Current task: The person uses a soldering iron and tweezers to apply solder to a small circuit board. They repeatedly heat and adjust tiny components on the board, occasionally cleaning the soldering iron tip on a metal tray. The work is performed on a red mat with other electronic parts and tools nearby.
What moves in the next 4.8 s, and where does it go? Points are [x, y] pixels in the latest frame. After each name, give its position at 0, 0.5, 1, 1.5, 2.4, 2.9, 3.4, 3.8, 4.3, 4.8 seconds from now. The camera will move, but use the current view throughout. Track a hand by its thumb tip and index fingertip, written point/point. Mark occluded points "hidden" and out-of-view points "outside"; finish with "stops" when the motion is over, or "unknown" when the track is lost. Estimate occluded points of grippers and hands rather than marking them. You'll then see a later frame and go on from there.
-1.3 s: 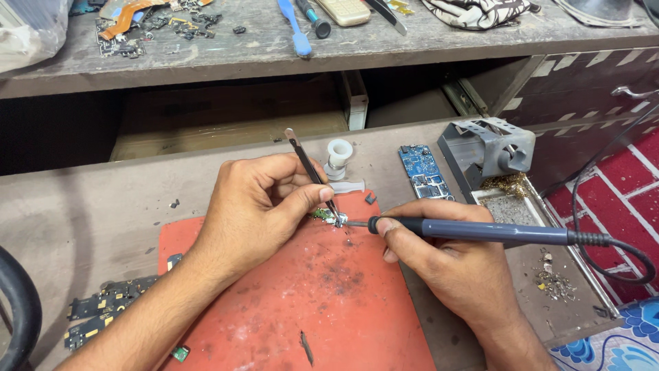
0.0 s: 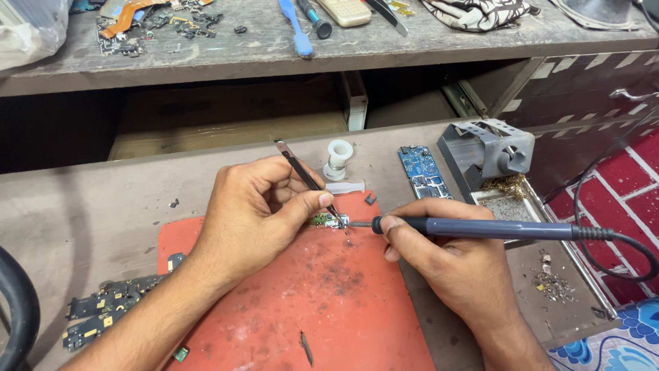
blue-grey soldering iron: [477, 229] [476, 228] [475, 228] [474, 226] [473, 230] [474, 227] [486, 219] [503, 218] [573, 230] [586, 221]
black tweezers with silver end: [308, 179] [307, 179] [308, 179] [309, 181] [313, 183] [315, 177] [316, 166] [312, 158] [365, 157] [476, 130]
left hand: [323, 197]/[320, 193] [323, 197]/[321, 193] [322, 196]/[320, 193] [323, 197]/[321, 194] [327, 200]/[323, 195] [325, 197]/[322, 190] [328, 188]/[326, 177] [325, 179]/[325, 170] [369, 188]/[345, 187] [469, 147]/[481, 124]
right hand: [389, 224]/[385, 226] [389, 224]/[385, 227] [389, 220]/[383, 221] [387, 221]/[383, 223] [386, 224]/[383, 223] [388, 219]/[383, 220] [412, 203]/[394, 199] [445, 204]/[425, 190] [537, 205]/[514, 195] [529, 194]/[520, 189]

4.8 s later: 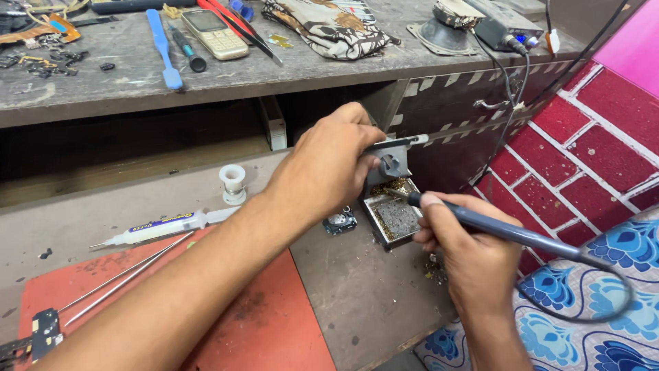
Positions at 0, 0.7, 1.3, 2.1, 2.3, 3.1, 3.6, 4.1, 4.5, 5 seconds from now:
blue-grey soldering iron: [477, 220] [476, 215] [514, 211] [515, 221] [527, 216] [511, 217] [527, 212] [515, 216] [511, 219] [525, 215]
black tweezers with silver end: [379, 145] [384, 145] [407, 145] [424, 145] stops
left hand: [374, 160]/[382, 139] [389, 159]/[390, 141] [409, 161]/[412, 143] [425, 161]/[429, 145] stops
right hand: [430, 199]/[426, 195] [420, 188]/[422, 181] [449, 189]/[444, 183] [464, 194]/[466, 187] [465, 193]/[461, 188] [460, 190]/[464, 182] [468, 189]/[464, 184] [464, 190]/[467, 182] [461, 191]/[464, 183] [467, 190]/[464, 186]

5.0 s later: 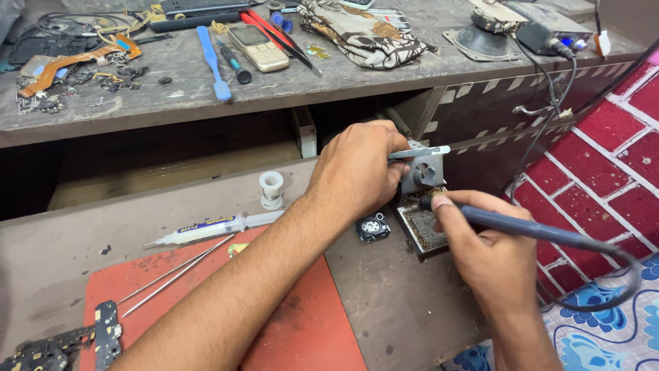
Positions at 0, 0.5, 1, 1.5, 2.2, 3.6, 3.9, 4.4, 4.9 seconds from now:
blue-grey soldering iron: [497, 222] [493, 223] [536, 235] [552, 239] [628, 220] [489, 232] [486, 221] [489, 232] [487, 235]
right hand: [442, 199]/[439, 194] [442, 200]/[443, 195] [488, 206]/[477, 199] [511, 204]/[488, 203] [610, 211]/[574, 203] [444, 215]/[449, 199] [439, 206]/[440, 196] [443, 207]/[443, 199] [440, 213]/[438, 204]

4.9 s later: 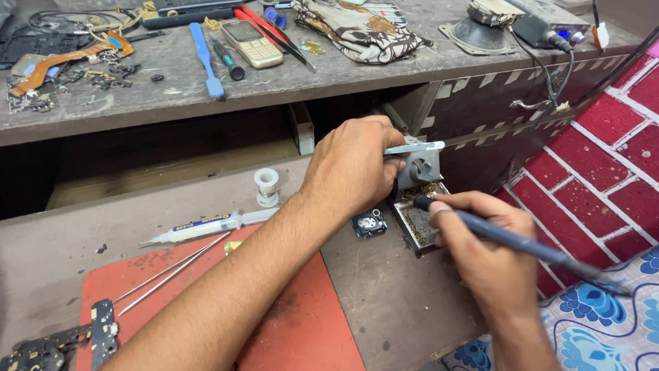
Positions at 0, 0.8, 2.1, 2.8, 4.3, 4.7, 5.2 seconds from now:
blue-grey soldering iron: [486, 229] [497, 224] [410, 256] [397, 261] [348, 263] [342, 266] [341, 265]
black tweezers with silver end: [395, 150] [397, 151] [239, 174] [220, 174] [197, 210] [191, 211] [188, 213]
left hand: [401, 167]/[403, 148] [399, 167]/[402, 146] [255, 190]/[277, 186] [237, 198]/[253, 190] [214, 230]/[214, 224] [209, 233]/[211, 226] [206, 234]/[208, 228]
right hand: [439, 207]/[436, 199] [444, 201]/[441, 194] [338, 250]/[330, 236] [322, 251]/[319, 237] [273, 263]/[274, 247] [268, 266]/[269, 248] [269, 267]/[271, 250]

